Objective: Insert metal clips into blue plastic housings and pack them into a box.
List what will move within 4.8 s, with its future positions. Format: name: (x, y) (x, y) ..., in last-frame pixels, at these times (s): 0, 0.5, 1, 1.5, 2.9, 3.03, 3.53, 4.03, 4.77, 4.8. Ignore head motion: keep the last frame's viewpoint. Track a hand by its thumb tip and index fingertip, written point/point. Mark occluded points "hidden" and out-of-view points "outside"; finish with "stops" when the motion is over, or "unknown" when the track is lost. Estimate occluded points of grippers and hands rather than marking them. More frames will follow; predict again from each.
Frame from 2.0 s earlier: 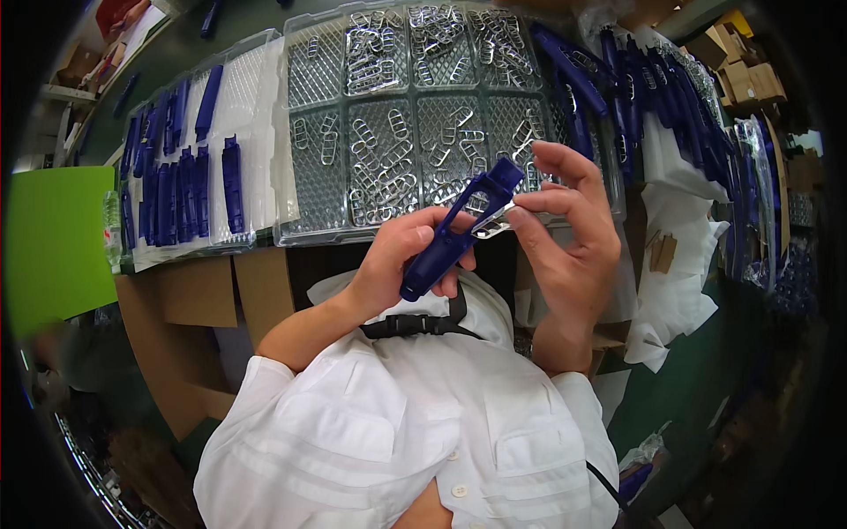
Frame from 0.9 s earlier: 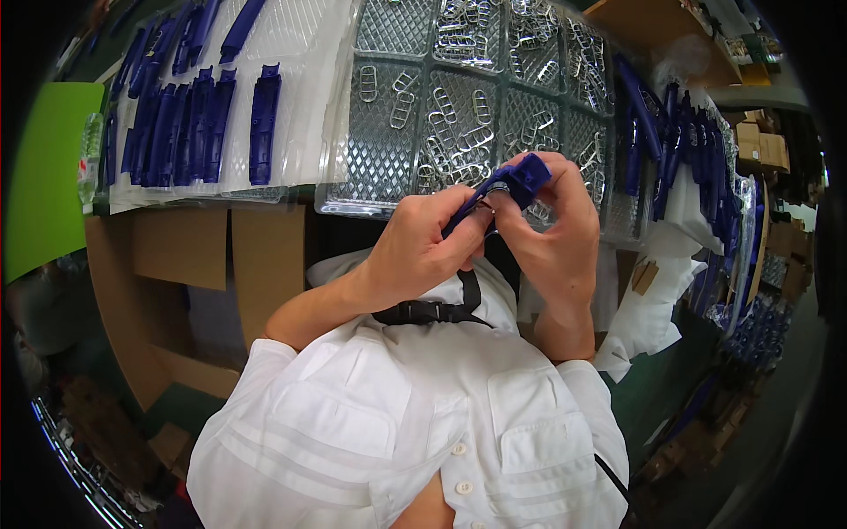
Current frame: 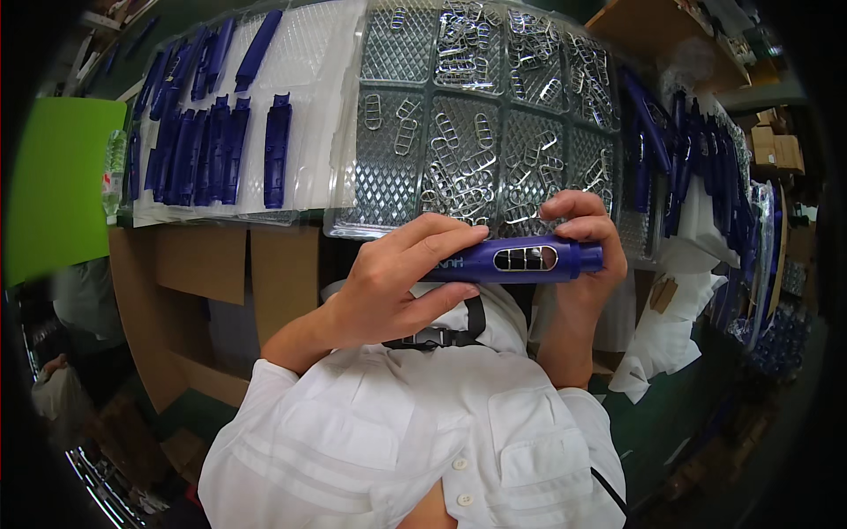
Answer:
blue plastic housing: (506, 261) (513, 247) outside hidden hidden hidden hidden hidden hidden hidden
metal clip: hidden hidden hidden hidden (597, 178) (594, 177) (600, 188) (605, 200) (609, 182) (609, 181)
left hand: (470, 286)/(489, 228) (472, 277)/(491, 220) outside (86, 216)/(69, 181) (209, 289)/(204, 288) (200, 291)/(198, 293) (238, 308)/(239, 288) (228, 305)/(223, 292) (386, 208)/(448, 209) (400, 205)/(463, 209)
right hand: (534, 250)/(558, 227) (530, 243)/(560, 216) (571, 215)/(598, 182) (575, 133)/(574, 115) (601, 191)/(598, 174) (603, 186)/(599, 168) (614, 209)/(614, 190) (613, 209)/(616, 190) (578, 193)/(582, 188) (567, 195)/(571, 188)

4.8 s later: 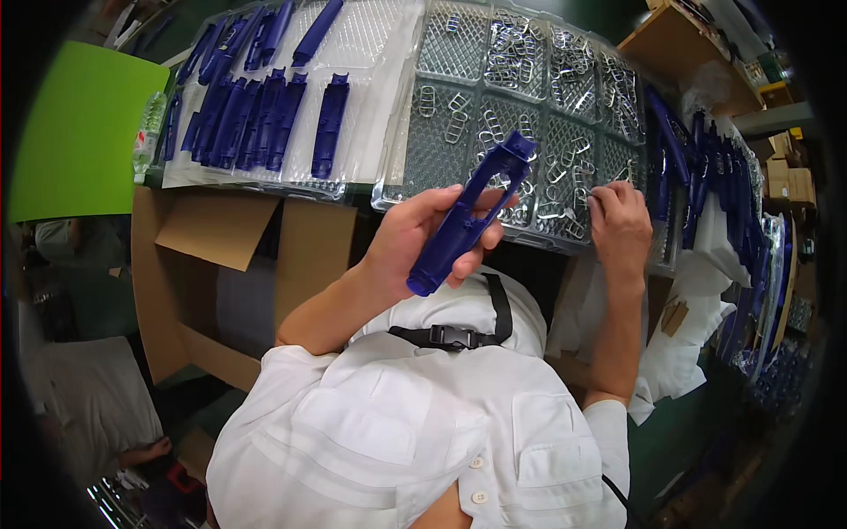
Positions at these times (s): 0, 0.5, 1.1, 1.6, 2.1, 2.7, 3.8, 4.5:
blue plastic housing: (470, 214) (490, 211) (566, 243) (560, 239) (554, 240) (568, 250) (551, 254) (551, 263)
metal clip: (634, 186) (637, 174) (594, 250) (558, 245) (545, 247) hidden (564, 254) (557, 261)
left hand: (452, 181)/(507, 192) (462, 182)/(510, 189) (545, 238)/(575, 231) (527, 263)/(562, 240) (538, 259)/(541, 251) (541, 269)/(552, 239) (505, 280)/(527, 230) (526, 263)/(543, 213)
right hand: (595, 198)/(599, 192) (645, 176)/(651, 160) (613, 248)/(627, 236) (581, 238)/(592, 239) (564, 235)/(589, 219) (587, 244)/(608, 230) (572, 247)/(591, 223) (560, 260)/(586, 237)

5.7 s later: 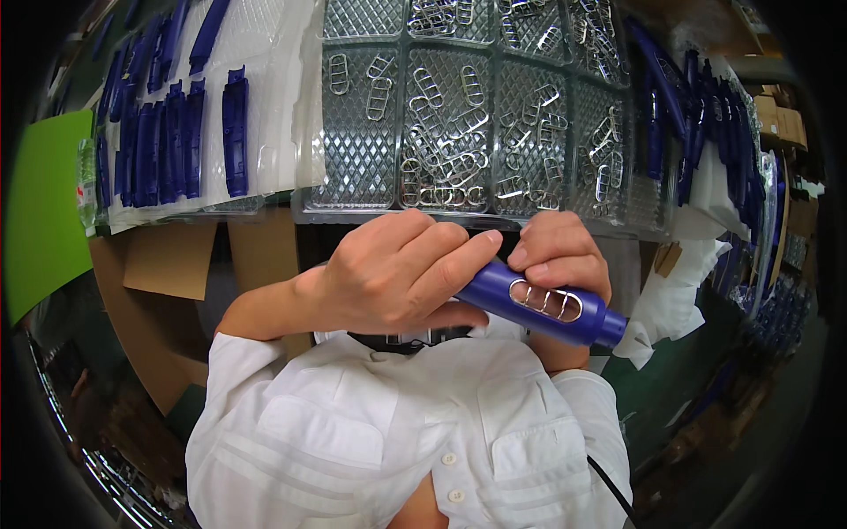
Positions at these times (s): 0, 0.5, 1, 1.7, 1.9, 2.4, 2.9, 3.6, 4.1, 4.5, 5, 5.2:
blue plastic housing: (527, 299) (541, 269) (468, 115) hidden hidden hidden hidden hidden hidden hidden hidden hidden
metal clip: (545, 302) (557, 267) (491, 91) hidden hidden hidden hidden hidden hidden hidden hidden hidden
blue plastic housing: hidden hidden hidden hidden hidden hidden hidden (212, 340) (327, 285) (462, 276) (469, 255) (474, 252)
metal clip: hidden hidden hidden hidden hidden hidden (606, 164) (504, 199) (520, 263) (472, 273) (463, 262) (469, 258)
left hand: (484, 297)/(483, 238) (484, 315)/(491, 265) (423, 186)/(399, 95) (80, 297)/(61, 270) (162, 339)/(156, 323) (160, 237)/(170, 223) (203, 223)/(204, 215) (200, 335)/(206, 319) (278, 274)/(334, 241) (424, 257)/(476, 261) (450, 274)/(476, 253) (460, 274)/(474, 255)
right hand: (497, 288)/(533, 272) (558, 271)/(526, 244) (516, 230)/(518, 205) (588, 82)/(586, 69) (533, 32)/(546, 30) (582, 9)/outside (614, 160)/(614, 139) (527, 181)/(515, 172) (539, 251)/(550, 222) (501, 260)/(507, 251) (489, 240)/(504, 234) (500, 235)/(527, 208)

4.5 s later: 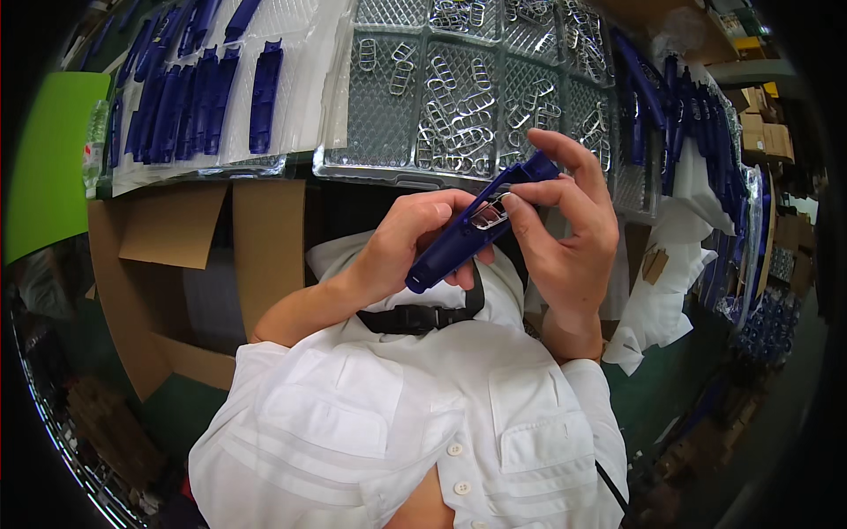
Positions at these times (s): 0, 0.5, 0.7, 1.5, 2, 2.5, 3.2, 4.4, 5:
blue plastic housing: (476, 224) (482, 206) (489, 199) (525, 209) (526, 200) hidden hidden hidden hidden
metal clip: (488, 213) (478, 209) (484, 204) (537, 194) (545, 204) hidden hidden hidden hidden
blue plastic housing: hidden hidden hidden hidden hidden hidden hidden (212, 275) (375, 158)
metal clip: hidden hidden hidden hidden hidden hidden hidden (565, 33) (565, 113)
left hand: (444, 200)/(488, 215) (464, 224)/(487, 211) (474, 222)/(486, 209) (480, 236)/(495, 186) (476, 227)/(491, 162) unknown
right hand: (514, 202)/(520, 190) (501, 191)/(515, 181) (511, 182)/(536, 152) (548, 201)/(568, 176) (557, 200)/(575, 164) (589, 115)/(591, 95) (571, 38)/(568, 25) (560, 40)/(559, 27) (582, 106)/(570, 85)

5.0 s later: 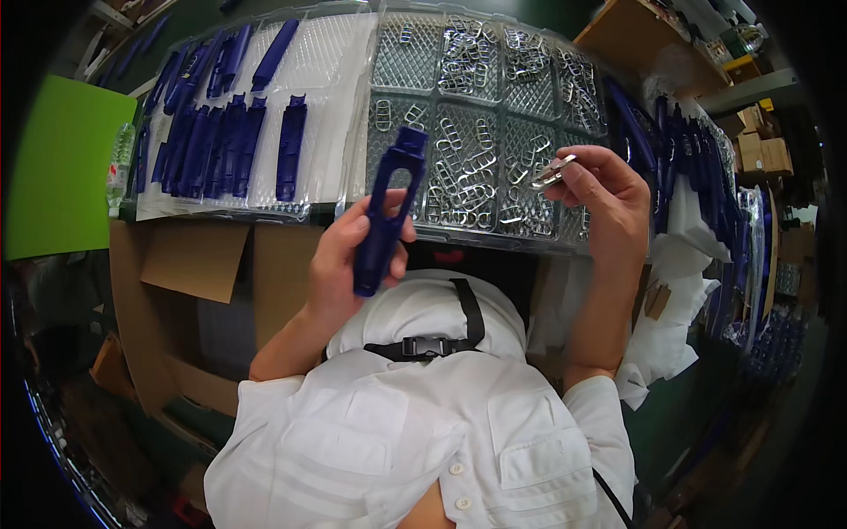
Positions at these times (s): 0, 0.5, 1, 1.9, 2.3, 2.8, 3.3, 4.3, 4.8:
blue plastic housing: (389, 213) (497, 225) (500, 222) (490, 217) (496, 259) (500, 253) (512, 240) hidden hidden
metal clip: (552, 172) (521, 223) (496, 223) (489, 224) (507, 260) (515, 254) (529, 237) hidden hidden
left hand: (356, 212)/(396, 188) (474, 243)/(503, 215) (471, 255)/(496, 221) (482, 228)/(484, 237) (467, 284)/(481, 232) (475, 281)/(482, 227) (490, 271)/(498, 214) (97, 320)/(80, 302) (157, 264)/(167, 239)
right hand: (567, 164)/(557, 145) (538, 223)/(545, 204) (517, 212)/(525, 207) (502, 215)/(510, 196) (521, 256)/(538, 234) (528, 244)/(543, 221) (538, 218)/(551, 182) (483, 78)/(485, 71) (523, 71)/(515, 60)

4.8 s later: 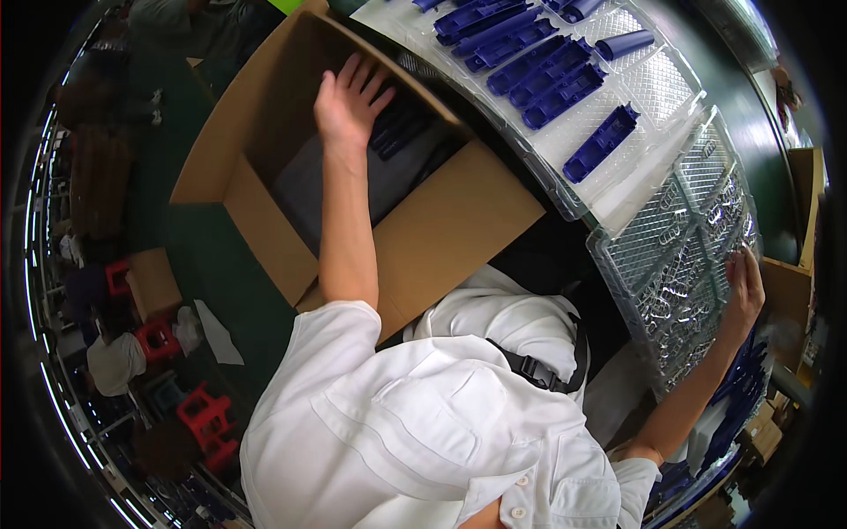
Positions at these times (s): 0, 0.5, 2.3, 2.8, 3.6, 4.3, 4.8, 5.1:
blue plastic housing: hidden hidden (646, 326) (664, 299) (681, 363) hidden hidden hidden
metal clip: hidden (682, 362) (649, 329) (660, 302) (686, 371) hidden hidden hidden
left hand: (329, 74)/(357, 61) (420, 126)/(419, 113) (613, 336)/(643, 319) (650, 302)/(650, 299) (656, 367)/(688, 340) (771, 99)/(762, 79) (260, 120)/(244, 84) (320, 129)/(330, 116)
right hand: (741, 258)/(742, 243) (688, 368)/(692, 359) (663, 331)/(678, 333) (671, 296)/(685, 285) (686, 378)/(705, 360) (697, 344)/(704, 335) (731, 241)/(733, 233) (723, 230)/(727, 216)

